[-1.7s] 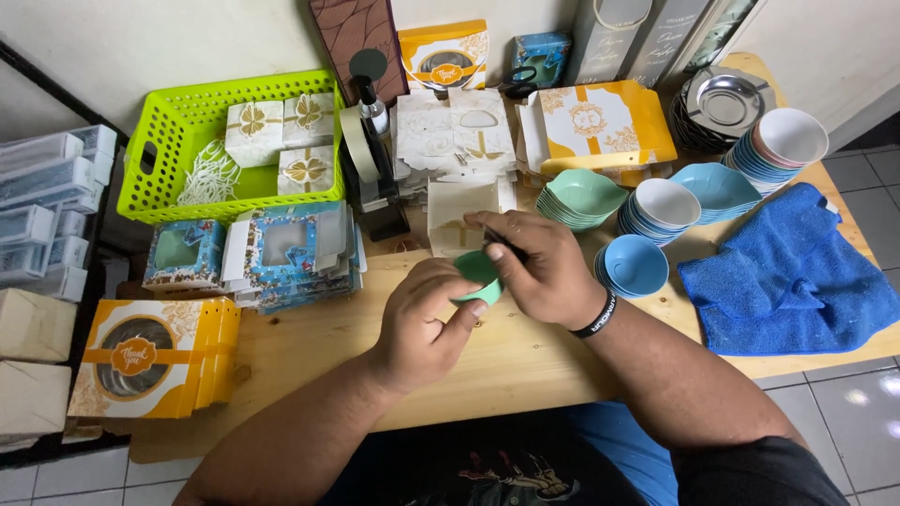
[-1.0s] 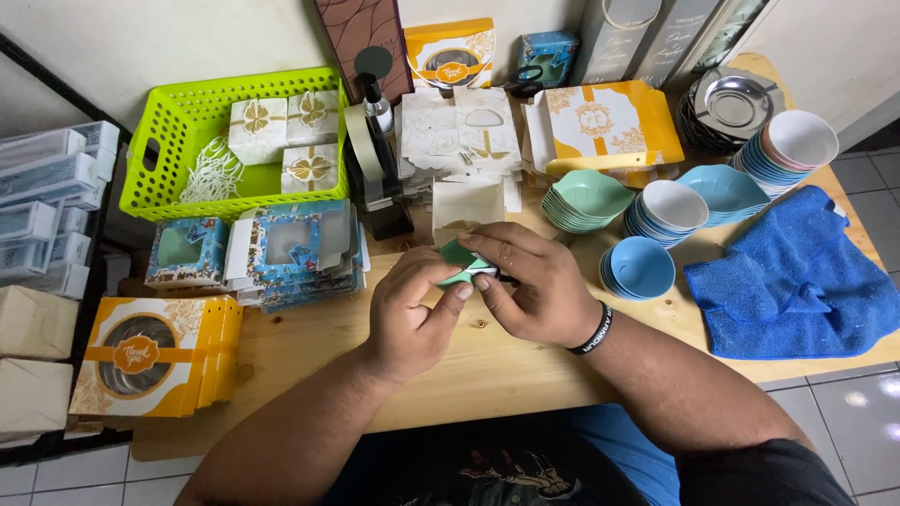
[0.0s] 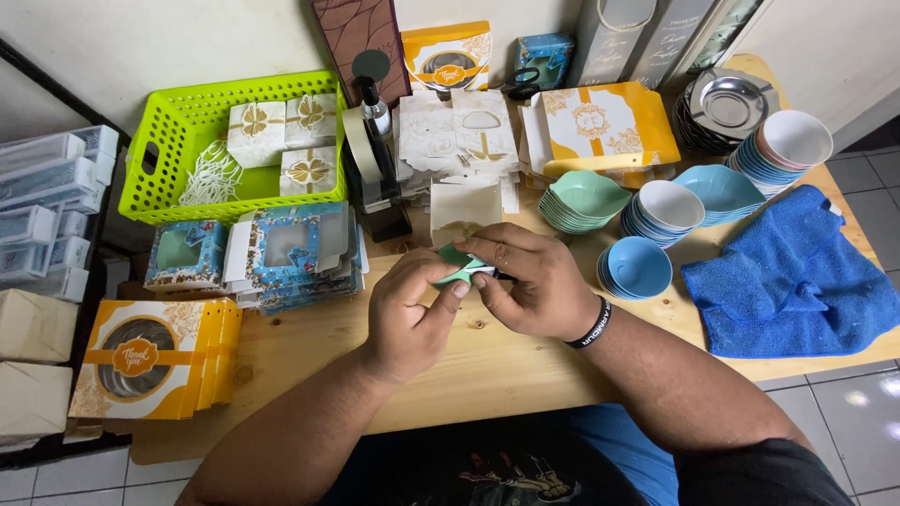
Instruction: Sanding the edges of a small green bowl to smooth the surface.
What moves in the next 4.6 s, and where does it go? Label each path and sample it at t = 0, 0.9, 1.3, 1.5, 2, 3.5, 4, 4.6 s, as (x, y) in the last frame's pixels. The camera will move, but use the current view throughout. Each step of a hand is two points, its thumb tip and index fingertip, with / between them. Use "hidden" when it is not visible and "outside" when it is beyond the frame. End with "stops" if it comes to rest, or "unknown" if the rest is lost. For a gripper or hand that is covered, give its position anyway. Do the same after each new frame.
small green bowl: (457, 264) (457, 263) (452, 251) (447, 249) (452, 249) (450, 269) (453, 280) (449, 281)
small black and silver scraping tool: (489, 271) (490, 263) (487, 270) (488, 273) (505, 259) (496, 266) (500, 273) (494, 276)
left hand: (462, 278)/(462, 271) (460, 277)/(461, 268) (463, 279)/(460, 273) (463, 281)/(460, 277) (469, 286)/(465, 278) (478, 311)/(438, 228) (476, 319)/(448, 237) (471, 322)/(442, 249)
right hand: (476, 271)/(456, 242) (480, 264)/(459, 236) (472, 270)/(454, 239) (473, 274)/(453, 239) (490, 262)/(470, 219) (490, 272)/(461, 224) (493, 278)/(457, 232) (484, 283)/(453, 241)

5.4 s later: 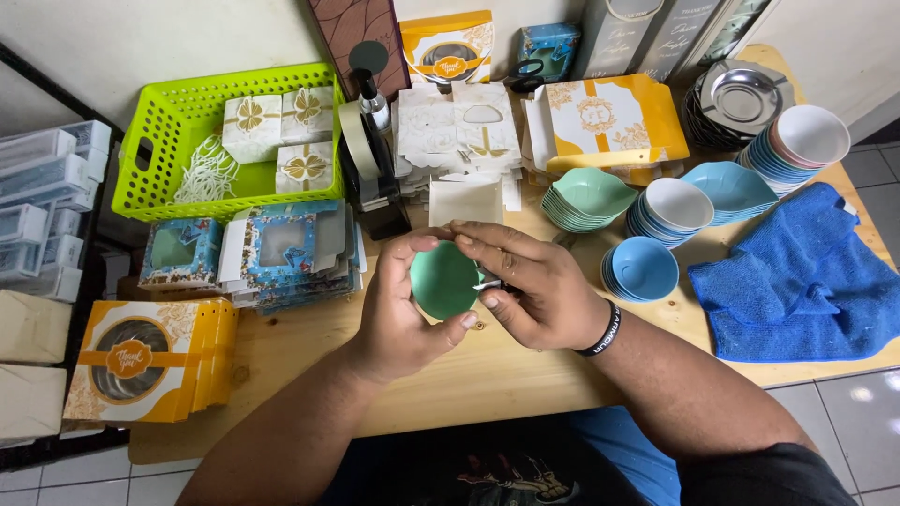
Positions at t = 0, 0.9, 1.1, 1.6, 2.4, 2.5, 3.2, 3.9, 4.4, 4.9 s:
left hand: (470, 316)/(432, 249) (467, 312)/(431, 248) (468, 317)/(433, 248) (470, 315)/(435, 244) (473, 309)/(429, 233) (468, 305)/(426, 232) (464, 300)/(422, 236) (462, 307)/(427, 235) (471, 315)/(438, 235) (476, 324)/(443, 232)

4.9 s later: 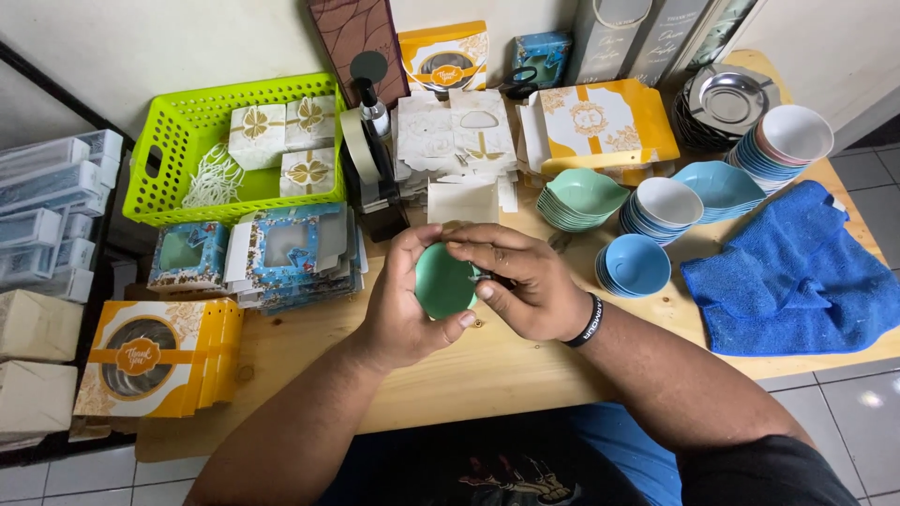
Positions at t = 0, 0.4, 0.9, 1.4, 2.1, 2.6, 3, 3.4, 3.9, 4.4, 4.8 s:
small green bowl: (446, 280) (448, 294) (453, 308) (449, 277) (466, 277) (446, 265) stops
small black and silver scraping tool: (488, 277) (481, 276) (483, 284) (507, 249) (502, 257) (497, 237) (498, 246) (488, 258) (487, 257) (482, 269) (484, 266)
left hand: (473, 319)/(440, 230) (477, 335)/(448, 226) (466, 355)/(453, 226) (481, 316)/(438, 227) (475, 312)/(471, 239) (482, 302)/(444, 230) (484, 307)/(449, 229) (487, 309)/(455, 232) (488, 315)/(457, 230) (469, 297)/(451, 226) (464, 300)/(447, 229)
right hand: (476, 285)/(449, 250) (481, 277)/(448, 257) (481, 286)/(445, 269) (493, 268)/(475, 230) (475, 248)/(471, 244) (479, 242)/(473, 213) (487, 248)/(466, 214) (477, 261)/(443, 225) (479, 254)/(442, 230) (481, 273)/(448, 243) (487, 271)/(450, 244)

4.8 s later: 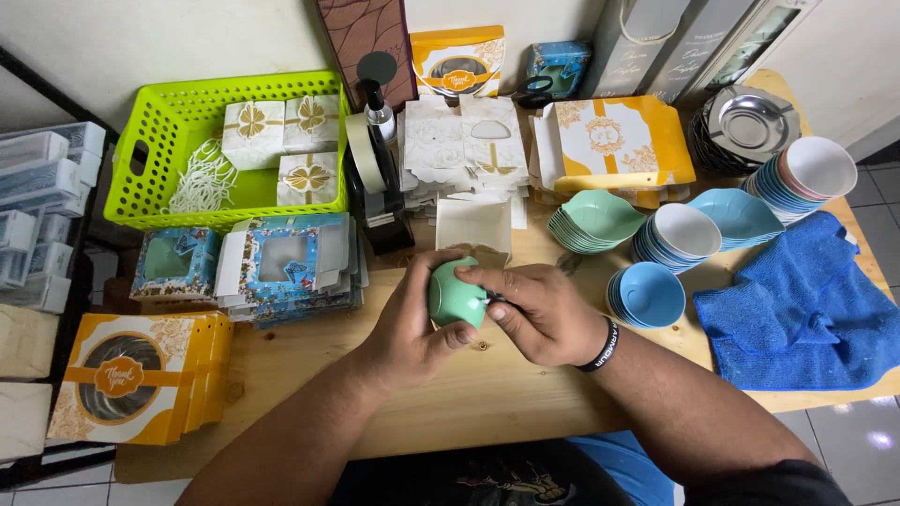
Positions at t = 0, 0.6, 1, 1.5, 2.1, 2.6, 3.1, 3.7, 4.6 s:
small black and silver scraping tool: (498, 298) (491, 306) (493, 304) (485, 311) (511, 279) (499, 291) (501, 290) (496, 301) (510, 271)
left hand: (475, 335)/(458, 253) (476, 320)/(457, 250) (479, 327)/(462, 253) (464, 314)/(456, 247) (439, 299)/(455, 248) (442, 301)/(459, 247) (451, 305)/(460, 245) (450, 321)/(470, 265) (438, 329)/(455, 257)
right hand: (500, 304)/(462, 272) (495, 311)/(455, 275) (497, 307)/(458, 270) (484, 317)/(450, 280) (500, 287)/(477, 234) (493, 296)/(470, 255) (496, 298)/(474, 255) (486, 303)/(451, 260) (501, 273)/(481, 271)

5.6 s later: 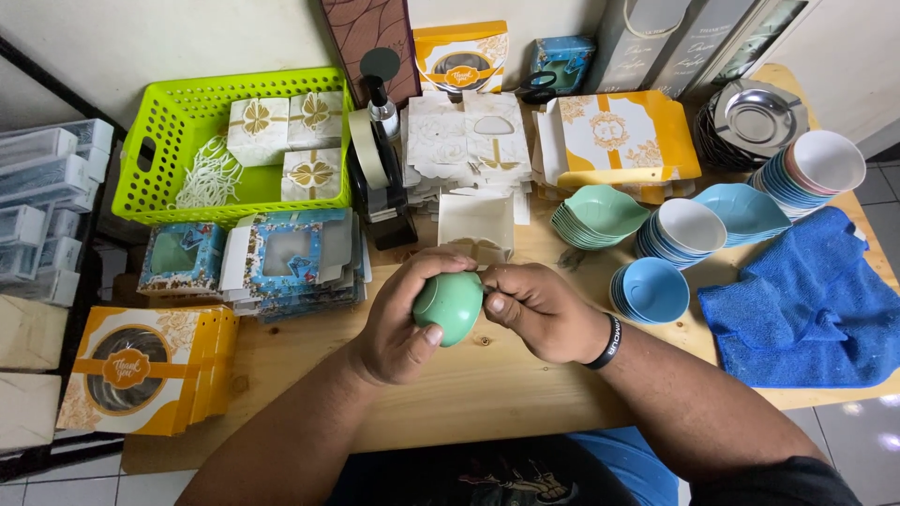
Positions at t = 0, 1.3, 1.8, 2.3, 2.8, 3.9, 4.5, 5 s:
small green bowl: (449, 306) (451, 293) (455, 286) (450, 289) (454, 279) (444, 278) (450, 271) (448, 272)
left hand: (438, 332)/(464, 267) (459, 324)/(457, 255) (456, 313)/(462, 244) (457, 304)/(455, 256) (455, 301)/(457, 238) (439, 270)/(436, 266) (455, 275)/(455, 251) (449, 275)/(452, 252)
right hand: (489, 293)/(485, 313) (487, 312)/(483, 298) (490, 299)/(483, 296) (485, 307)/(483, 295) (488, 291)/(486, 286) (472, 303)/(480, 296) (478, 295)/(485, 283) (474, 289)/(478, 294)

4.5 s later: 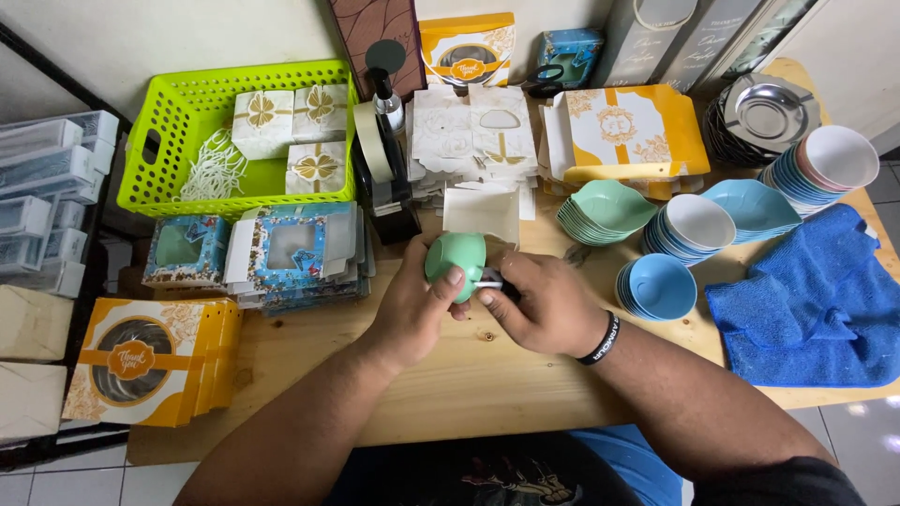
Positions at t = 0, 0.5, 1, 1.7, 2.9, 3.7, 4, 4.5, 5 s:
small green bowl: (456, 266) (453, 267) (453, 265) (455, 268) (464, 287) (461, 295) (459, 297) (448, 262) (428, 264)
small black and silver scraping tool: (496, 282) (493, 282) (491, 286) (498, 282) (502, 259) (508, 300) (510, 304) (484, 336) (510, 310)
left hand: (460, 270)/(461, 246) (455, 270)/(457, 247) (454, 265)/(457, 247) (455, 274)/(460, 247) (463, 295)/(472, 250) (429, 263)/(492, 283) (426, 248)/(482, 258) (401, 245)/(434, 229) (387, 258)/(425, 212)
right hand: (483, 291)/(490, 278) (479, 284)/(484, 289) (480, 293)/(485, 283) (485, 285)/(488, 279) (502, 258)/(501, 281) (489, 298)/(484, 267) (487, 296)/(479, 262) (464, 319)/(435, 289) (494, 323)/(466, 281)

